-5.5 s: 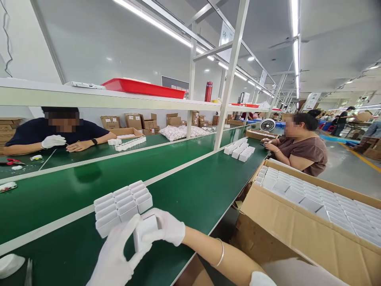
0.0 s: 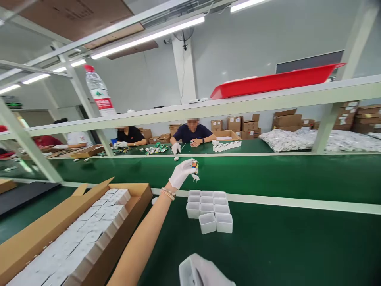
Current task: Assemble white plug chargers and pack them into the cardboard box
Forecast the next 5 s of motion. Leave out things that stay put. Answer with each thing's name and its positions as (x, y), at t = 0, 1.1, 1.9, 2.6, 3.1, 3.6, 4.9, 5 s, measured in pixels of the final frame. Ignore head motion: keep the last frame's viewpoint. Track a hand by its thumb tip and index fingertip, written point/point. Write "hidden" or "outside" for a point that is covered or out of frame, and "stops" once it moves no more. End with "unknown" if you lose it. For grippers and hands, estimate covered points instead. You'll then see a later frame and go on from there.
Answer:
white charger housing: (190, 273) (210, 255) (222, 238) (218, 249) (220, 248) (219, 254) (215, 250) (213, 250)
green circuit board with white plug cap: (195, 167) (205, 232) (199, 237) (192, 241) (196, 250) (199, 247) (181, 231) (182, 233)
left hand: (197, 168)/(196, 161) (203, 243)/(208, 222) (201, 249)/(207, 214) (205, 252)/(206, 225) (197, 245)/(201, 233) (202, 253)/(201, 219) (183, 243)/(192, 213) (185, 245)/(193, 215)
right hand: (185, 274)/(181, 270) (195, 276)/(197, 232) (236, 233)/(218, 230) (228, 253)/(206, 239) (225, 257)/(209, 231) (225, 265)/(203, 238) (202, 271)/(202, 230) (202, 270)/(201, 232)

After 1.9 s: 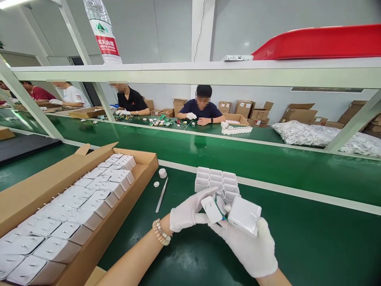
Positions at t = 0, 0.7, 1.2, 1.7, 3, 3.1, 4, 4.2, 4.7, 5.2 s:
white charger housing: (245, 215) (239, 225) (239, 223) (238, 228) (230, 223) (227, 223) (216, 228) (217, 229) stops
green circuit board with white plug cap: (216, 211) (209, 213) (208, 221) (213, 219) (200, 203) (201, 205) (207, 214) (210, 219) (216, 226) (217, 229)
left hand: (220, 222)/(223, 190) (225, 225)/(224, 201) (209, 216)/(216, 207) (213, 223)/(220, 194) (205, 215)/(210, 187) (207, 217)/(211, 189) (211, 216)/(216, 200) (222, 235)/(225, 204) (225, 250)/(228, 208) (229, 253)/(233, 212)
right hand: (261, 212)/(240, 207) (253, 230)/(225, 214) (246, 232)/(224, 206) (248, 240)/(219, 211) (218, 240)/(217, 204) (217, 239)/(216, 206) (227, 239)/(219, 208) (209, 242)/(213, 210) (212, 227)/(217, 202) (213, 227)/(218, 202)

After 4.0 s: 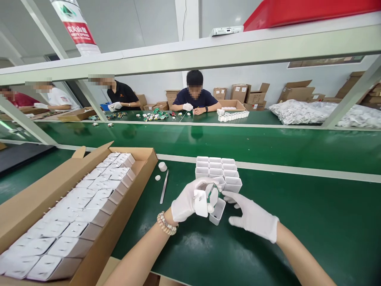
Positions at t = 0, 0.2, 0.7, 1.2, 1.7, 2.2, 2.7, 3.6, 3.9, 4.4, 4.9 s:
green circuit board with white plug cap: (207, 199) (211, 204) (217, 210) (218, 213) stops
left hand: (210, 201)/(215, 186) (223, 217)/(223, 188) (227, 230)/(227, 192) (230, 232)/(231, 195) (231, 232)/(233, 197) (231, 233)/(233, 196) (228, 232)/(231, 195) (229, 235)/(231, 196) (229, 231)/(231, 195) (233, 232)/(233, 199) (233, 232)/(233, 198)
right hand: (229, 220)/(220, 193) (212, 225)/(214, 196) (214, 211)/(217, 188) (215, 211)/(217, 187) (219, 211)/(217, 187) (216, 208)/(216, 186) (214, 211)/(217, 187) (214, 210)/(216, 187) (215, 211)/(217, 187) stops

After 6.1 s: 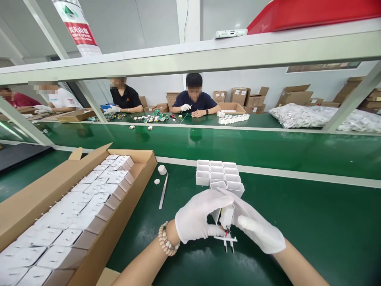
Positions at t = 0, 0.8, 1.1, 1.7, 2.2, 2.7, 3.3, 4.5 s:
green circuit board with white plug cap: (226, 224) (227, 223) (227, 223) (223, 220) (219, 222) (221, 224) (223, 230) (222, 228)
left hand: (232, 236)/(239, 203) (237, 242)/(238, 196) (235, 238)/(239, 199) (231, 236)/(227, 186) (230, 225)/(227, 190) (229, 226)/(228, 192) (232, 229)/(239, 197) (228, 221)/(231, 193)
right hand: (234, 216)/(217, 190) (223, 213)/(221, 204) (222, 213)/(221, 204) (228, 204)/(218, 193) (231, 208)/(226, 199) (229, 206)/(226, 202) (225, 213)/(223, 200) (230, 209)/(231, 211)

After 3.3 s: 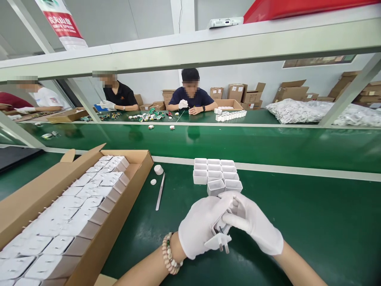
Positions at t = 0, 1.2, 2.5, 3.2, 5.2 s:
green circuit board with white plug cap: (220, 233) (220, 230) (215, 227) (214, 236) (212, 232)
left hand: (230, 231)/(236, 197) (226, 222)/(228, 193) (227, 228)/(230, 191) (238, 240)/(241, 196) (237, 245)/(240, 201)
right hand: (222, 214)/(220, 200) (228, 209)/(229, 211) (223, 221)/(216, 193) (218, 225)/(214, 217) (219, 238)/(208, 208)

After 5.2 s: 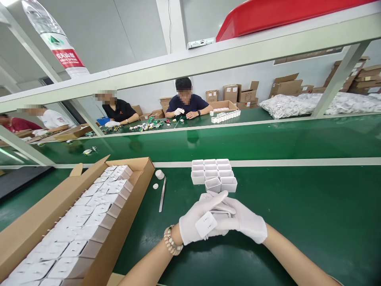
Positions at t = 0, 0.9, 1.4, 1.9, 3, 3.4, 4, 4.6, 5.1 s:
white charger housing: (219, 216) (208, 194) (221, 214) (226, 220) (214, 214) (216, 214) (217, 212) (218, 216) (219, 216)
green circuit board with white plug cap: (207, 223) (209, 191) (231, 202) (234, 203) (217, 213) (215, 210) (217, 208) (218, 212) (220, 212)
left hand: (230, 233)/(230, 194) (218, 202)/(213, 188) (224, 213)/(226, 201) (226, 217)/(228, 219) (223, 231)/(227, 233) (221, 218)/(217, 214) (222, 213)/(217, 214) (224, 216)/(220, 214) (219, 221)/(219, 220)
right hand: (213, 227)/(203, 203) (216, 201)/(213, 184) (224, 195)/(223, 192) (233, 197)/(223, 203) (213, 234)/(205, 188) (214, 233)/(210, 201) (215, 233)/(209, 206) (215, 237)/(206, 198) (218, 239)/(207, 198)

